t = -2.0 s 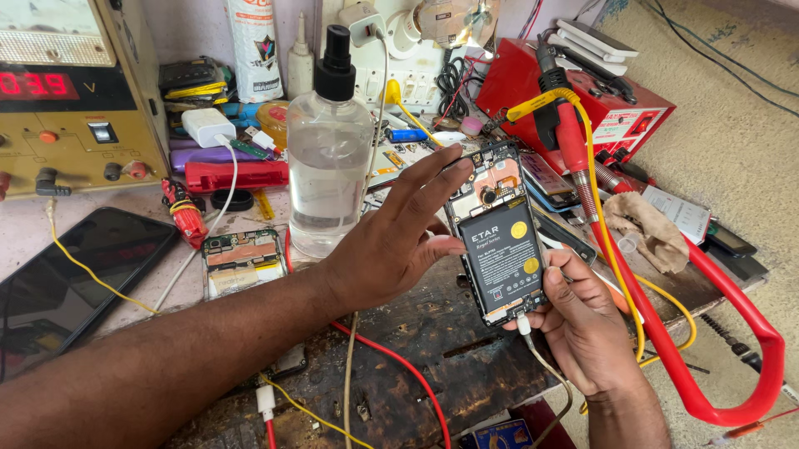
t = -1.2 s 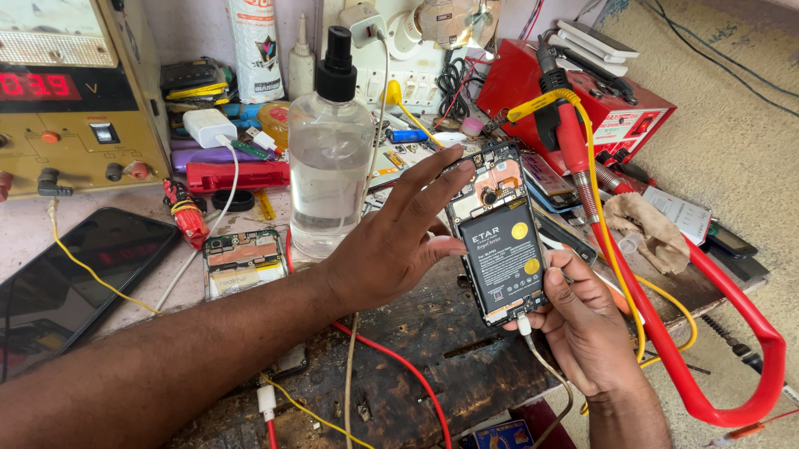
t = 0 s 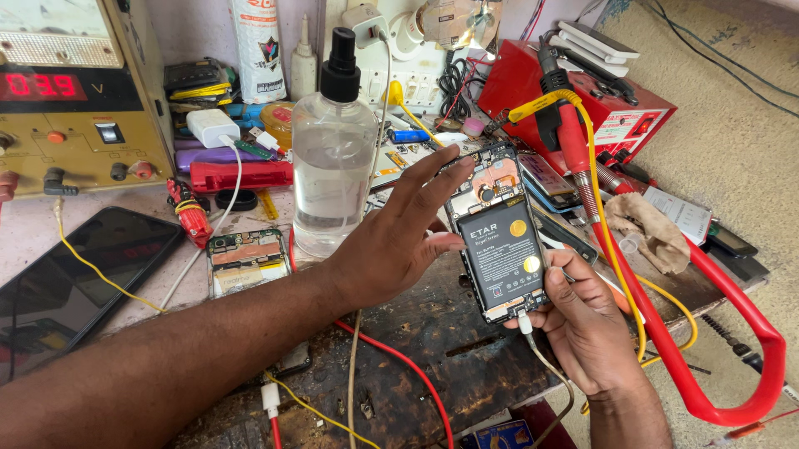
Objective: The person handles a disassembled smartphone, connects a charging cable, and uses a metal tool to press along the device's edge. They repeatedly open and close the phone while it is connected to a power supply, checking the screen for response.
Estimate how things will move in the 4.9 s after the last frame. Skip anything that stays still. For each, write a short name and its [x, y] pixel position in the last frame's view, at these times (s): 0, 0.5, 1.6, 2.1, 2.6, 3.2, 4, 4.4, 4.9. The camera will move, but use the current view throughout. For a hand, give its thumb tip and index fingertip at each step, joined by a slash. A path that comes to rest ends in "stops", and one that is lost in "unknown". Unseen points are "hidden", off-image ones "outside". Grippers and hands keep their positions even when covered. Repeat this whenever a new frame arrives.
opened black smartphone with exposed battery: [494, 234] [495, 235] [486, 257] [483, 264] [484, 266] [496, 296] [493, 279] [494, 281] [478, 275]
left hand: [459, 248]/[465, 163] [457, 250]/[465, 164] [442, 237]/[457, 230] [430, 244]/[460, 222] [429, 251]/[466, 225] [435, 268]/[443, 258] [451, 286]/[447, 256] stops
right hand: [556, 265]/[529, 261] [555, 267]/[528, 261] [559, 269]/[530, 265] [556, 271]/[528, 268] [554, 267]/[521, 268] [554, 361]/[542, 287] [542, 312]/[547, 303] [543, 317]/[557, 270] [492, 286]/[493, 267]

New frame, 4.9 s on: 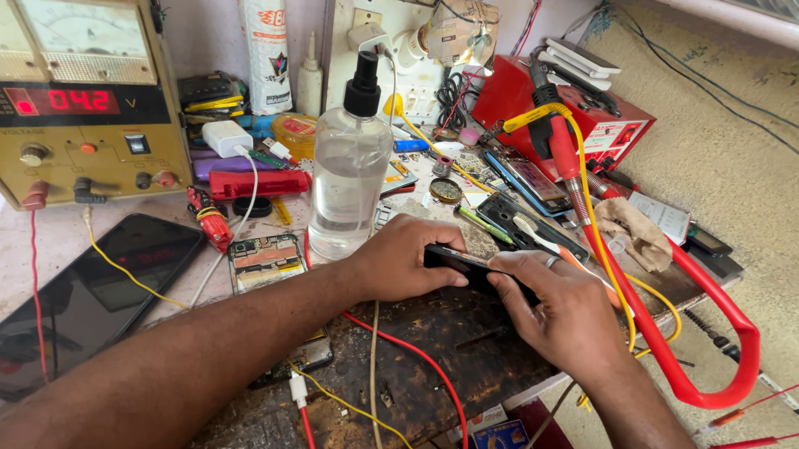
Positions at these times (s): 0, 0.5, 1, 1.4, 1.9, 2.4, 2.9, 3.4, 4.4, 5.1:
opened black smartphone with exposed battery: [484, 273] [482, 265] [485, 260] [490, 269] [475, 258] [483, 264] [477, 262] [475, 260] [488, 267] [487, 266]
white USB wall charger with grey face: [368, 37] [368, 37] [368, 37] [368, 37] [367, 46] [383, 68] [373, 56] [371, 51] [362, 42] [369, 47]
off-white phone charging cable: [373, 343] [373, 343] [373, 343] [373, 343] [391, 105] [399, 127] hidden hidden [306, 222] [356, 148]
right hand: [497, 283]/[498, 266] [497, 273]/[498, 257] [496, 272]/[500, 254] [398, 65]/[397, 94] [379, 42]/[373, 66] [404, 67]/[392, 82] [386, 59]/[384, 63] [360, 68]/[396, 59] [397, 63]/[368, 42] [395, 59]/[400, 57]

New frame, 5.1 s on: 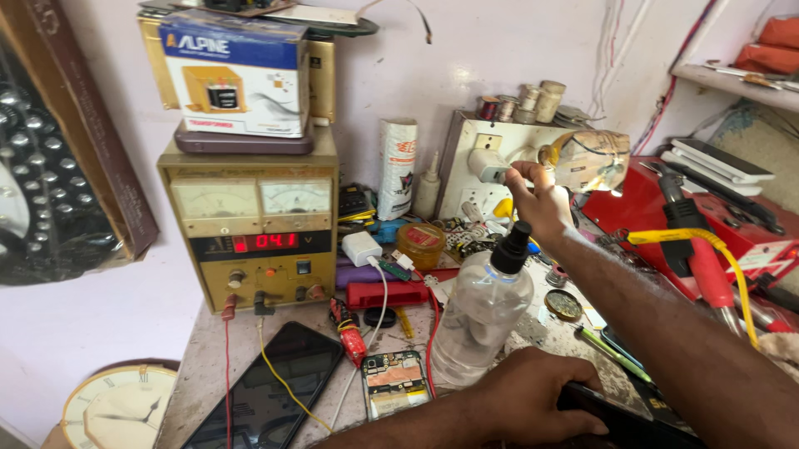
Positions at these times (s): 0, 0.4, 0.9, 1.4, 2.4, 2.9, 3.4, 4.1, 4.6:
white USB wall charger with grey face: [488, 166] [475, 170] [483, 164] [501, 177] [501, 172] [498, 165] stops
off-white phone charging cable: [470, 272] [489, 236] [482, 310] [505, 289] [521, 321] [513, 319] [509, 313] [518, 310] [518, 310]
left hand: [597, 434]/[588, 406] [606, 425]/[594, 400] [605, 424]/[593, 401] [593, 426]/[585, 402] stops
right hand: [513, 176]/[516, 170] [503, 176]/[491, 179] [495, 172]/[483, 196] [510, 193]/[504, 207] [500, 198]/[508, 207] [488, 187]/[497, 200] [483, 183]/[490, 196] [511, 233]/[533, 219] [520, 177]/[496, 160]

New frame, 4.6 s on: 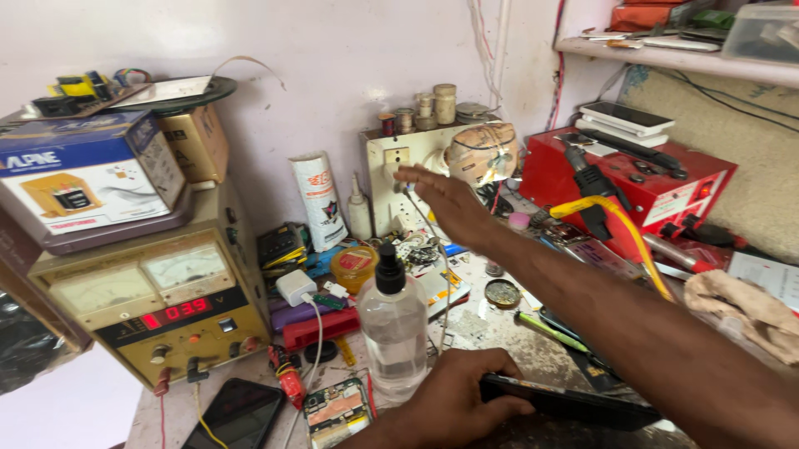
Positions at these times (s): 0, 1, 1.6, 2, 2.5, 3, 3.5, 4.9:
off-white phone charging cable: [446, 321] [446, 321] [446, 321] [446, 321] outside outside outside outside
left hand: [528, 412]/[515, 392] [525, 414]/[513, 390] [529, 418]/[516, 397] [526, 409]/[511, 384] [527, 407]/[521, 386] [529, 407]/[523, 384] [529, 409]/[523, 384] [506, 409]/[511, 389]
right hand: [423, 191]/[400, 179] [453, 224]/[422, 192] [703, 385]/[665, 362] [667, 404]/[649, 384] [659, 419]/[643, 415] [645, 406]/[648, 424] [641, 410]/[633, 422] outside/[655, 435]

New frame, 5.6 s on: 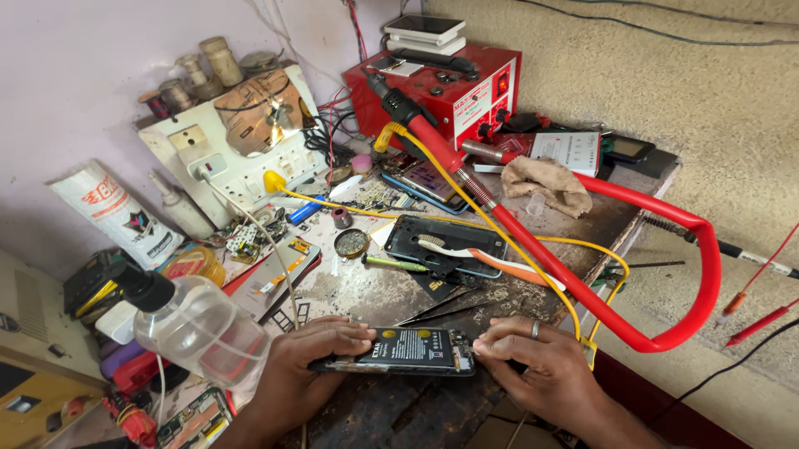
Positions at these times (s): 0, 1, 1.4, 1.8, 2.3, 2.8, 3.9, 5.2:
opened black smartphone with exposed battery: [393, 350] [400, 355] [403, 359] [409, 358] [412, 361] stops
off-white phone charging cable: [305, 434] outside outside outside stops
left hand: [359, 365]/[364, 344] [358, 369]/[367, 348] [357, 369]/[351, 320] [354, 367]/[354, 330] [352, 379]/[362, 347] [351, 377]/[361, 354] [357, 388]/[361, 355] [355, 390]/[361, 363]
right hand: [482, 358]/[483, 349] [483, 363]/[462, 333] [492, 364]/[466, 337] [492, 370]/[472, 336] [495, 367]/[470, 337] [490, 368]/[471, 337] [499, 366]/[470, 335] [494, 361]/[470, 335]

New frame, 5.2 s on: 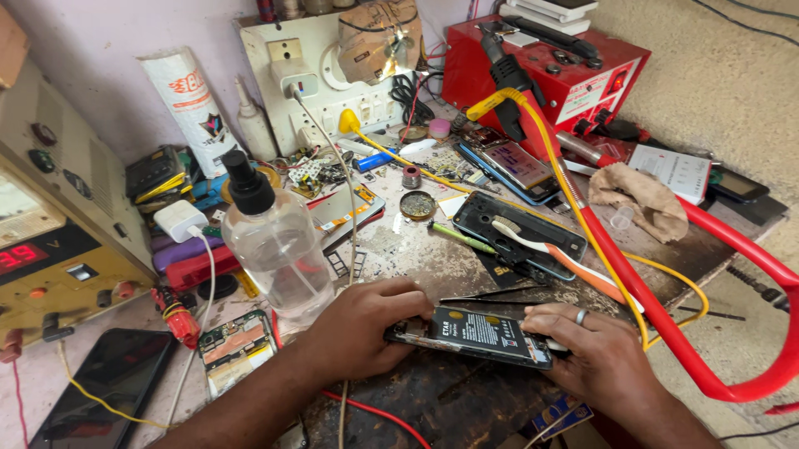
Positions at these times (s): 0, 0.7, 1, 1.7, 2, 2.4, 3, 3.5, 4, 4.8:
opened black smartphone with exposed battery: [469, 335] [468, 324] [465, 336] [468, 338] [472, 337] [469, 337] [471, 338] [469, 336] [460, 323] [461, 317]
off-white phone charging cable: [343, 397] [342, 406] [343, 400] [345, 403] [345, 403] [344, 403] [345, 404] stops
left hand: [409, 343]/[423, 318] [425, 335]/[419, 315] [412, 354]/[421, 325] [403, 350]/[420, 327] [409, 350]/[421, 329] [413, 347]/[420, 324] [414, 348]/[423, 322] [410, 343]/[429, 295] [423, 336]/[427, 312] [425, 335]/[422, 312]
right hand: [543, 356]/[528, 324] [533, 353]/[528, 329] [537, 360]/[526, 324] [538, 356]/[526, 322] [539, 357]/[529, 323] [541, 357]/[527, 321] [537, 355]/[527, 321] [534, 355]/[526, 323] [519, 348]/[522, 329] [517, 344]/[519, 313]

